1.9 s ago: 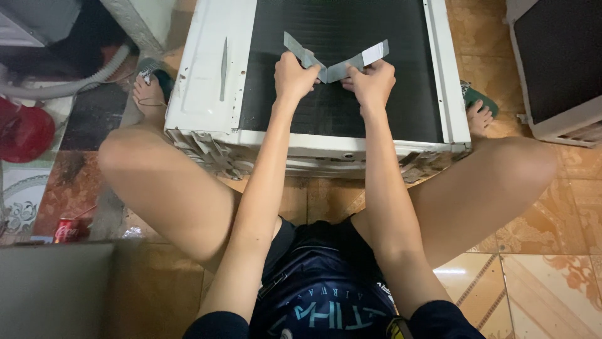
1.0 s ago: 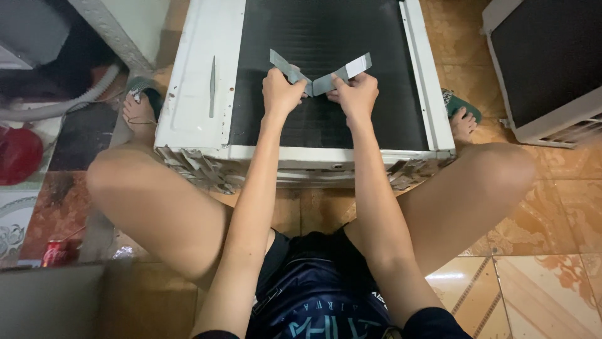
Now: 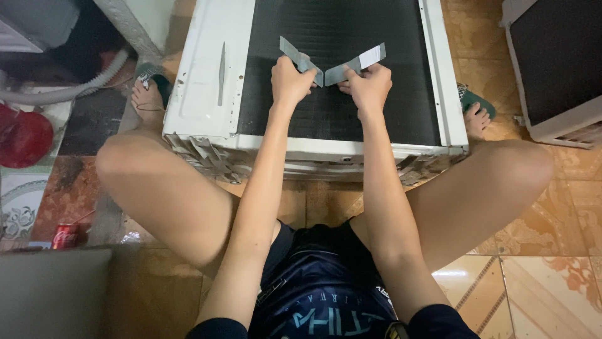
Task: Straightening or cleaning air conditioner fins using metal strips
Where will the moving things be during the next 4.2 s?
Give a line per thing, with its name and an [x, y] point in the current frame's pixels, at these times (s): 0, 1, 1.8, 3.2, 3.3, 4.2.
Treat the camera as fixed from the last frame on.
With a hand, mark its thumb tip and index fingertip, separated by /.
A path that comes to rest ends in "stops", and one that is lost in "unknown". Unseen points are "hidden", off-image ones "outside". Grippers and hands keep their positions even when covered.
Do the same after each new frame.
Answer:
right hand: [348, 72]/[352, 69] [346, 73]/[349, 72] [346, 74]/[350, 71] [347, 73]/[351, 70] [348, 72]/[351, 70] [354, 67]/[372, 60]

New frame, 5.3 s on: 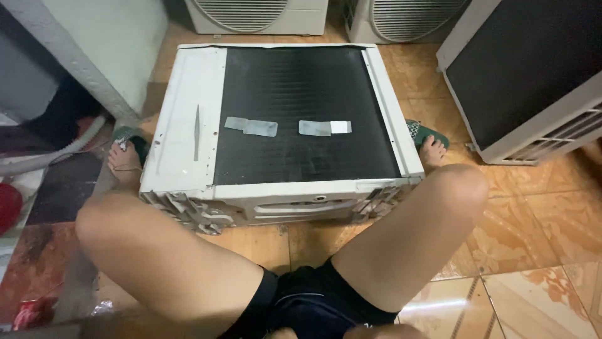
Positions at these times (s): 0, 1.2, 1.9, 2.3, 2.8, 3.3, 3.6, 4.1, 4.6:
plain gray metal strip: [252, 126] [252, 126] [252, 126] [262, 127] [259, 122] [258, 103] [229, 86] [268, 129] [272, 135]
gray metal strip with white label: [325, 128] [325, 128] [325, 128] [334, 131] [332, 126] [341, 66] [382, 76] [342, 110] [318, 135]
left hand: [337, 190]/[338, 191] [262, 172]/[300, 190] [269, 139]/[268, 129] [249, 125]/[243, 99] [250, 135]/[242, 122] [242, 107]/[249, 94] [243, 93]/[244, 83] [277, 147]/[272, 118] [281, 140]/[283, 120]

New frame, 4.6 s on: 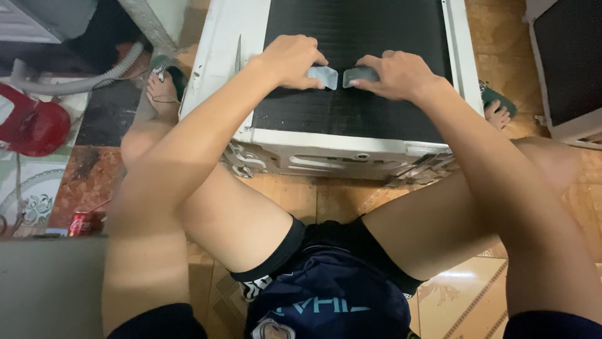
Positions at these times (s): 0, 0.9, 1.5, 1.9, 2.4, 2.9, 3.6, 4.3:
left hand: [318, 85]/[322, 61] [317, 87]/[319, 66] [316, 88]/[317, 68] [316, 88]/[317, 69] [315, 89]/[316, 70] [313, 89]/[315, 69] stops
right hand: [354, 82]/[363, 63] [349, 90]/[353, 67] [349, 91]/[352, 66] [347, 92]/[352, 67] stops

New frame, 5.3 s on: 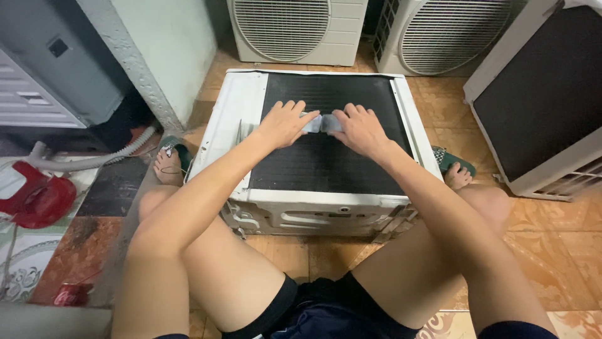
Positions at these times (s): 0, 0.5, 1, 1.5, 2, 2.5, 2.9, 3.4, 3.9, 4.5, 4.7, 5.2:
plain gray metal strip: [301, 122] [296, 94] [299, 89] [308, 101] [311, 106] [290, 107] [285, 100] [236, 53] [256, 84] [292, 98] [294, 104] [298, 109]
gray metal strip with white label: [340, 123] [357, 90] [350, 99] [349, 101] [347, 97] [357, 104] [381, 91] [446, 65] [426, 73] [393, 105] [377, 111] [361, 123]
left hand: [304, 131]/[314, 110] [309, 105]/[314, 77] [318, 106]/[301, 61] [312, 109]/[313, 91] [297, 104]/[314, 97] [300, 123]/[294, 91] [289, 115]/[285, 82] [224, 55]/[226, 56] [219, 57]/[242, 37] [307, 95]/[311, 74] [303, 95]/[312, 81] [306, 101]/[316, 80]
right hand: [334, 134]/[336, 113] [352, 83]/[362, 107] [358, 78]/[351, 119] [359, 84]/[352, 121] [353, 81]/[349, 115] [368, 122]/[364, 83] [362, 101]/[363, 88] [454, 46]/[441, 46] [433, 48]/[405, 54] [355, 99]/[364, 91] [338, 104]/[347, 109] [329, 115]/[330, 110]

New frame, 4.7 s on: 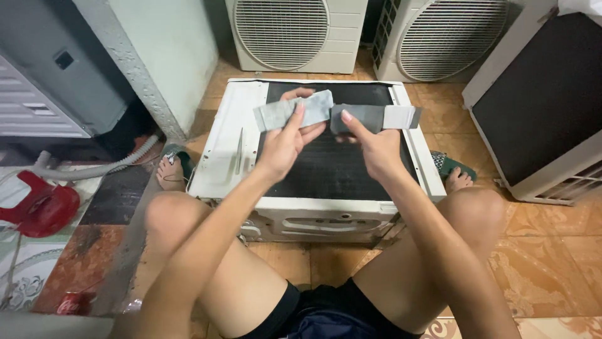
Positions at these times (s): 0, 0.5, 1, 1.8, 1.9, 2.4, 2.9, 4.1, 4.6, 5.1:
plain gray metal strip: [293, 111] [298, 116] [287, 110] [304, 120] [305, 123] [303, 126] [299, 129] [304, 129] stops
gray metal strip with white label: [375, 118] [360, 129] [356, 121] [356, 127] [353, 129] [349, 131] [355, 128] [351, 130] [347, 132] [346, 133]
left hand: [303, 102]/[312, 89] [306, 108]/[315, 88] [291, 102]/[288, 80] [321, 129]/[311, 131] [321, 132]/[310, 132] [321, 136]/[308, 134] [311, 118]/[312, 137] [314, 135]/[309, 126] [309, 131]/[306, 129] [309, 132]/[308, 125]
right hand: [337, 111]/[346, 116] [328, 121]/[329, 117] [343, 121]/[341, 113] [341, 130]/[336, 144] [338, 133]/[335, 146] [333, 137]/[337, 143] [344, 133]/[351, 133] [345, 134]/[343, 139] [344, 139]/[341, 144] [342, 139]/[339, 142]

